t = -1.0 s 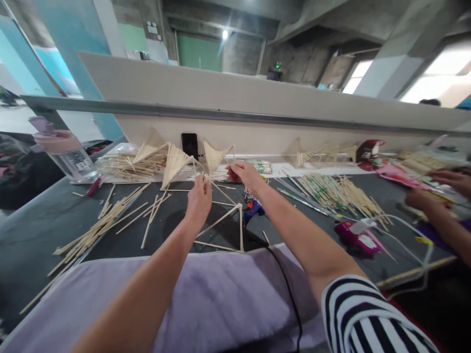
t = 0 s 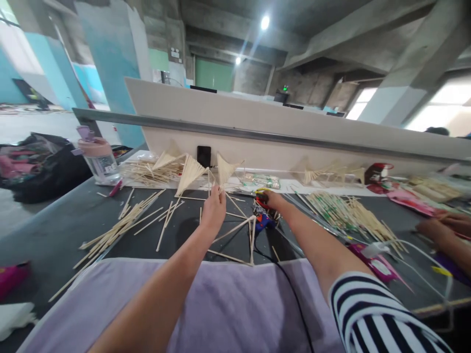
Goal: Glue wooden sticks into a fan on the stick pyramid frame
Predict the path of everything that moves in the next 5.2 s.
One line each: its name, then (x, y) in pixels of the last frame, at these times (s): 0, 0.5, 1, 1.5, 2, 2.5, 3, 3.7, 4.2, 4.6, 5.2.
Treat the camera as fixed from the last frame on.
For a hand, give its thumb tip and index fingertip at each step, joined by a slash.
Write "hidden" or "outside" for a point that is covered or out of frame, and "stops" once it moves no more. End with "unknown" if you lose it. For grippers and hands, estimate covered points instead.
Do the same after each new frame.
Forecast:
red and yellow scissors: (260, 197) (271, 199) (250, 195) (246, 202) (243, 204) (244, 205) (244, 205) (247, 201) (249, 198) (249, 188) (233, 177)
right hand: (265, 203)/(263, 195) (272, 202)/(271, 194) (253, 203)/(245, 189) (248, 210)/(241, 203) (245, 211)/(238, 207) (246, 214)/(237, 207) (247, 215)/(235, 206) unknown

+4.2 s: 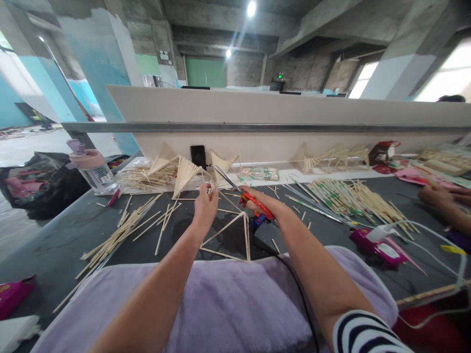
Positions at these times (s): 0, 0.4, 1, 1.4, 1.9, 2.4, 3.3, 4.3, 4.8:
red and yellow scissors: (242, 194) (240, 183) (223, 174) (220, 174) (219, 174) (223, 171) (245, 183) (268, 191) (293, 255)
stick pyramid frame: (227, 227) (227, 227) (225, 229) (225, 229) (224, 229) (222, 229) (213, 236) (225, 237) (225, 224)
thin wooden stick: hidden hidden hidden hidden hidden hidden hidden (158, 244) (177, 244)
left hand: (216, 190)/(213, 187) (215, 190)/(212, 187) (215, 192)/(213, 187) (215, 192)/(213, 187) (216, 191)/(213, 186) (221, 191)/(216, 186) (208, 185)/(211, 189) (170, 205)/(171, 205) (194, 215)/(193, 215)
right hand: (247, 206)/(233, 193) (236, 194)/(230, 179) (220, 187)/(213, 174) (218, 187)/(212, 176) (217, 187)/(211, 176) (222, 185)/(214, 174) (241, 204)/(231, 179) (272, 212)/(250, 190) (297, 268)/(276, 246)

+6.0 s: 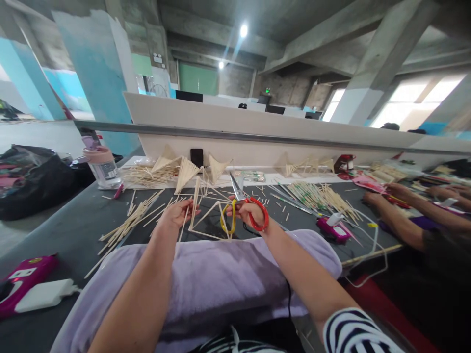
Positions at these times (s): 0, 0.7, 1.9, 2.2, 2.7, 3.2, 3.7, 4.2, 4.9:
red and yellow scissors: (241, 205) (246, 194) (250, 200) (251, 199) (258, 195) (249, 216) (248, 224) (268, 214) (249, 207)
stick pyramid frame: (209, 211) (223, 206) (233, 202) (234, 202) (230, 198) stops
thin wooden stick: (183, 224) (174, 222) (240, 224) (238, 225) (227, 221) (212, 215) (216, 212) (209, 214) hidden
left hand: (191, 203)/(191, 200) (181, 194)/(180, 195) (242, 218)/(236, 220) (238, 220)/(233, 222) (227, 215)/(222, 216) (221, 191)/(221, 193) (223, 197)/(220, 199) (226, 193)/(222, 197) (239, 202)/(233, 200)
right hand: (242, 213)/(233, 199) (247, 203)/(238, 189) (246, 205)/(244, 191) (250, 206)/(243, 192) (259, 206)/(249, 189) (257, 232)/(235, 217) (257, 239)/(231, 227) (273, 229)/(253, 213) (254, 218)/(245, 197)

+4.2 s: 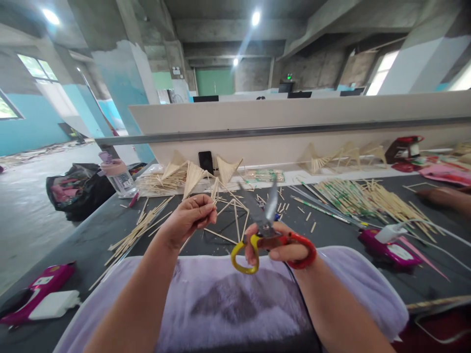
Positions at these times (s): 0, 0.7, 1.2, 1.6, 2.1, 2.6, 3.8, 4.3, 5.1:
red and yellow scissors: (268, 236) (250, 221) (246, 221) (245, 225) (237, 242) (233, 233) (183, 238) (182, 238) (185, 230)
thin wooden stick: (193, 233) hidden hidden hidden hidden hidden (157, 235) (157, 240) (163, 229)
left hand: (215, 207)/(212, 210) (229, 219)/(224, 215) (230, 221)/(226, 219) (229, 224)/(224, 223) (215, 239)/(220, 255) (215, 235)/(214, 243) (160, 224)/(167, 225) (162, 231)/(169, 230) (171, 213)/(174, 219)
right hand: (275, 259)/(248, 234) (257, 235)/(241, 209) (255, 235)/(238, 211) (254, 238)/(237, 218) (253, 253)/(231, 232) (245, 245)/(225, 225) (184, 246)/(175, 232) (185, 245)/(176, 232) (185, 244)/(180, 229)

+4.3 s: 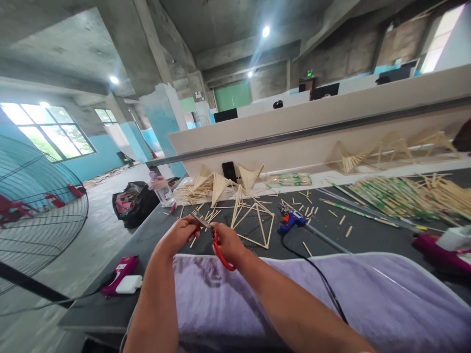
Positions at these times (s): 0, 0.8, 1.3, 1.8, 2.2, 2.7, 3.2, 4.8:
red and yellow scissors: (214, 236) (216, 230) (220, 226) stops
left hand: (199, 228)/(204, 228) (205, 215)/(207, 220) (206, 211)/(208, 213) (207, 210)/(209, 216) (205, 212)/(206, 215) (205, 214)/(207, 214) (207, 211)/(206, 214) (203, 212)/(204, 216)
right hand: (217, 243)/(209, 231) (217, 242)/(212, 229) (217, 233)/(212, 225) (219, 238)/(213, 226) (216, 234)/(210, 225) unknown

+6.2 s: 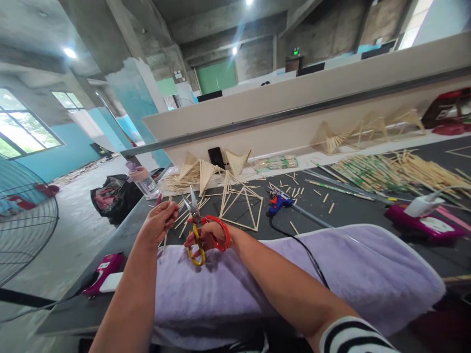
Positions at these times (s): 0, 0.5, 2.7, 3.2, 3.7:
red and yellow scissors: (199, 225) (197, 229) (319, 201) (213, 257) (180, 216)
thin wooden stick: (167, 227) (171, 230) (182, 228) (167, 224) (149, 224)
left hand: (177, 205)/(177, 210) (183, 200)/(178, 203) (185, 206)/(187, 204) (165, 206)/(166, 204) (140, 204)/(141, 202)
right hand: (201, 239)/(188, 223) (203, 243)/(187, 231) (317, 205)/(310, 201) (203, 271)/(206, 254) (176, 223)/(181, 211)

